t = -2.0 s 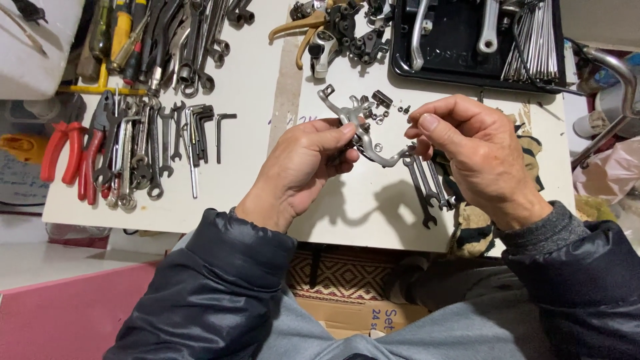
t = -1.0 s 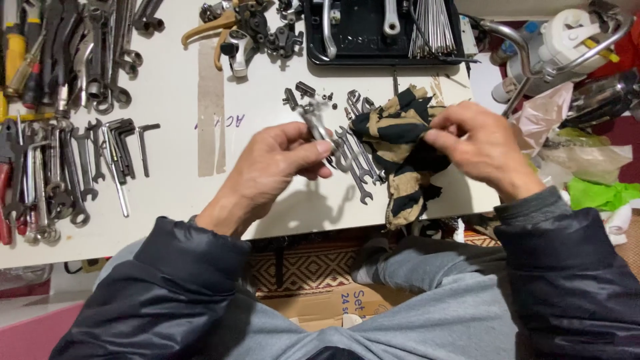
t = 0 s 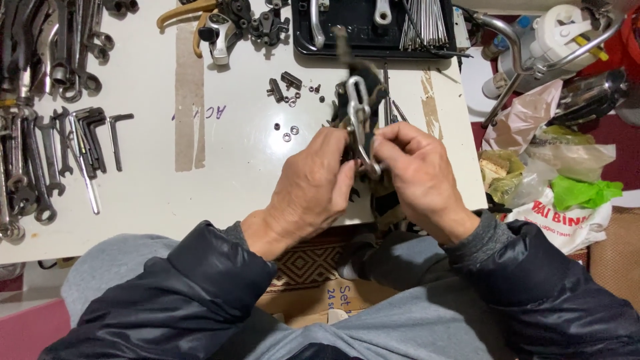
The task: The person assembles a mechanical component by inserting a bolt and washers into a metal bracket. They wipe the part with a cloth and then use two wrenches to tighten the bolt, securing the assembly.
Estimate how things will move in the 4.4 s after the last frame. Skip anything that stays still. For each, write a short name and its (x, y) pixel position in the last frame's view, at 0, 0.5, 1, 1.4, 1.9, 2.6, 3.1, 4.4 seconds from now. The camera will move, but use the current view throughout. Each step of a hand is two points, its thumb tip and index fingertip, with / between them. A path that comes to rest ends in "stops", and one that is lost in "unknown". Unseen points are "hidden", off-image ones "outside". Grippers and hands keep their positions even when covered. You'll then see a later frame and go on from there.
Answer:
silver bicycle brake caliper: (359, 130) (341, 138) (369, 139) (334, 143) (371, 150) (347, 134) (322, 135) (344, 130)
black and tan striped cloth: (370, 140) (363, 169) (353, 166) (359, 185) (351, 185) (351, 201) (356, 174) (350, 195)
left hand: (350, 154)/(356, 147) (342, 158)/(342, 151) (344, 157)/(360, 141) (336, 165)/(340, 154) (352, 167)/(357, 146) (340, 164)/(345, 147) (324, 151)/(328, 143) (338, 161)/(340, 147)
right hand: (374, 143)/(364, 142) (364, 160)/(354, 147) (369, 153)/(370, 148) (360, 162)/(353, 149) (364, 159)/(360, 155) (362, 165)/(356, 154) (380, 129)/(377, 115) (363, 154)/(361, 148)

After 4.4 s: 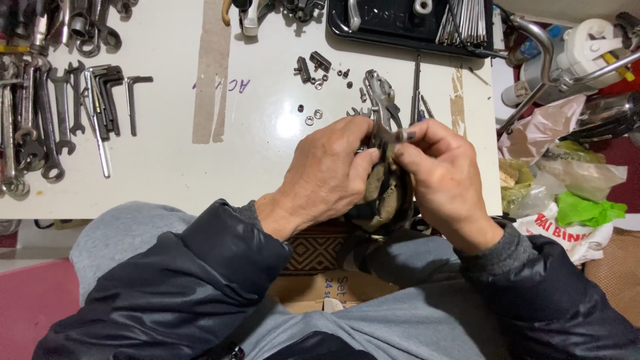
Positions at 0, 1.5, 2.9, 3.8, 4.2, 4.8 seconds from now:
silver bicycle brake caliper: (381, 120) (355, 134) (366, 139) (350, 107) (347, 109) (310, 78)
black and tan striped cloth: (384, 188) (384, 165) (381, 185) (400, 155) (447, 139) (475, 129)
left hand: (373, 151)/(375, 137) (360, 124)/(338, 145) (372, 136)/(354, 157) (352, 106)/(344, 132) (340, 91)/(348, 103) (305, 60)/(316, 57)
right hand: (396, 148)/(395, 141) (405, 130)/(405, 111) (389, 155)/(388, 140) (444, 119)/(447, 109) (524, 98)/(510, 83) (548, 88)/(571, 79)

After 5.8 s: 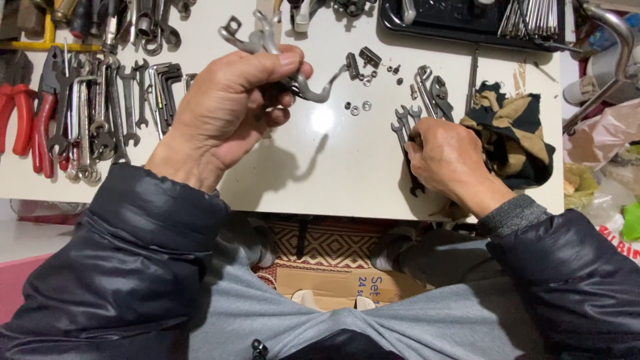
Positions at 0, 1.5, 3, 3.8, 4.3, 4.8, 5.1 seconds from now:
silver bicycle brake caliper: (285, 68) (347, 73) (370, 73) (362, 61) (370, 85) (370, 79) (382, 66)
dark open-ended wrench: (408, 130) (425, 141) (407, 128) (412, 137) (408, 133) (402, 145) (403, 159)
left hand: (297, 61)/(299, 59) (355, 99)/(364, 72) (391, 103)/(385, 92) (383, 104)/(367, 89) (392, 116)/(379, 109) (385, 112)/(376, 101) (367, 113)/(361, 104)
right hand: (410, 141)/(413, 143) (439, 122)/(438, 119) (407, 138)/(401, 120) (408, 133)/(397, 135) (407, 137)/(404, 118) (400, 141)/(389, 127) (399, 137)/(391, 133)

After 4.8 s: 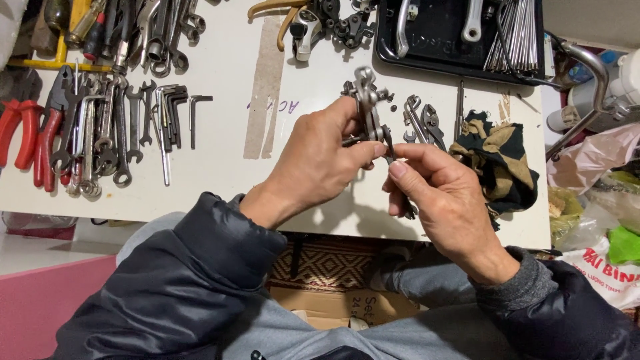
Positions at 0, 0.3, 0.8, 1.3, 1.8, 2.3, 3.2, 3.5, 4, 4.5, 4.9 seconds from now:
silver bicycle brake caliper: (369, 112) (380, 102) (383, 106) (388, 142) (388, 148) (389, 154) (389, 153) (382, 129) (383, 130) (386, 127) (386, 125)
dark open-ended wrench: (398, 172) (399, 186) (417, 161) (456, 155) (466, 163) (461, 172) (457, 173) (451, 148) (434, 174) (423, 174) (421, 172)
left hand: (382, 143)/(374, 132) (366, 142)/(361, 135) (389, 145)/(394, 119) (387, 144)/(400, 145) (384, 147)/(402, 152) (384, 149)/(400, 160) (389, 150)/(402, 160) (389, 150)/(402, 137) (390, 158)/(402, 142) (395, 163)/(393, 150) (393, 160)/(377, 156)
right hand: (396, 170)/(386, 155) (395, 166)/(388, 161) (394, 170)/(401, 174) (388, 223)/(424, 98) (396, 212)/(423, 117) (396, 223)/(418, 120) (394, 229)/(421, 114) (448, 153)/(436, 136) (420, 174)/(413, 159) (413, 173)/(406, 162) (409, 173)/(402, 171)

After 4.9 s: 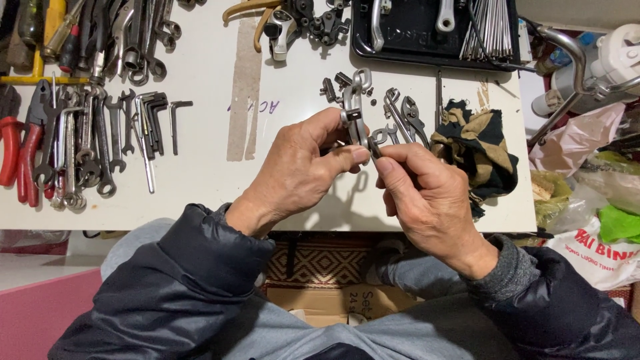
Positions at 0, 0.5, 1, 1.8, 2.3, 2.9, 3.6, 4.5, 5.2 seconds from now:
silver bicycle brake caliper: (357, 118) (314, 102) (290, 102) (318, 130) (311, 119) (337, 124) (342, 113) stops
dark open-ended wrench: (382, 160) (379, 177) (356, 183) stops
small dark cap nut: (374, 102) (374, 102) (374, 102) hidden hidden (357, 135) stops
left hand: (366, 153)/(350, 150) (331, 107)/(324, 110) (307, 100)/(304, 101) (327, 142)/(325, 130) (325, 133)/(326, 123) (349, 141)/(352, 133) (352, 145)/(358, 128) (354, 142)/(353, 135) (352, 143)/(353, 135)
right hand: (383, 163)/(377, 163) (361, 178)/(361, 178) (349, 176)/(348, 180) (375, 107)/(376, 99) (358, 101)/(353, 99) (360, 136)/(357, 123) (366, 121)/(364, 152) (369, 133)/(365, 141) (361, 126)/(367, 155)

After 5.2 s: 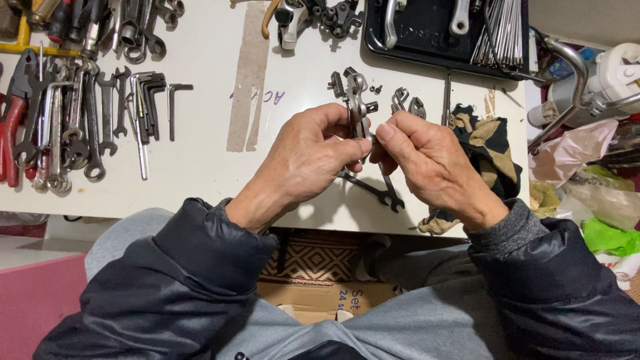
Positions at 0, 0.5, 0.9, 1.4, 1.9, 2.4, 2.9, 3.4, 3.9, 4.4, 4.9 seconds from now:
silver bicycle brake caliper: (357, 115) (357, 116) (352, 117) (339, 101) (325, 107) (310, 117) (310, 122) (312, 124) (307, 134) (305, 138) (310, 141)
dark open-ended wrench: (365, 186) (365, 186) (365, 186) (357, 183) (360, 182) (366, 159) (336, 165) (332, 169) (325, 183) (320, 192) (314, 198)
small dark cap nut: (374, 140) (375, 139) (374, 131) (358, 119) (343, 107) (327, 119) (328, 126) (327, 128) hidden hidden hidden
left hand: (369, 144)/(369, 136) (368, 143)/(369, 137) (366, 137)/(366, 131) (349, 113)/(348, 113) (340, 112)/(333, 107) (319, 118)/(313, 116) (324, 127)/(316, 120) (317, 120)/(309, 129) (316, 131)/(326, 148) (308, 131)/(315, 149) (308, 134)/(319, 155)
right hand: (380, 127)/(381, 157) (386, 134)/(380, 139) (400, 119)/(382, 128) (377, 194)/(366, 185) (369, 197)/(361, 184) (371, 173)/(368, 166) (339, 172)/(336, 161) (328, 171)/(330, 159) (318, 180)/(324, 167) (352, 179)/(353, 167) (407, 174)/(404, 165)

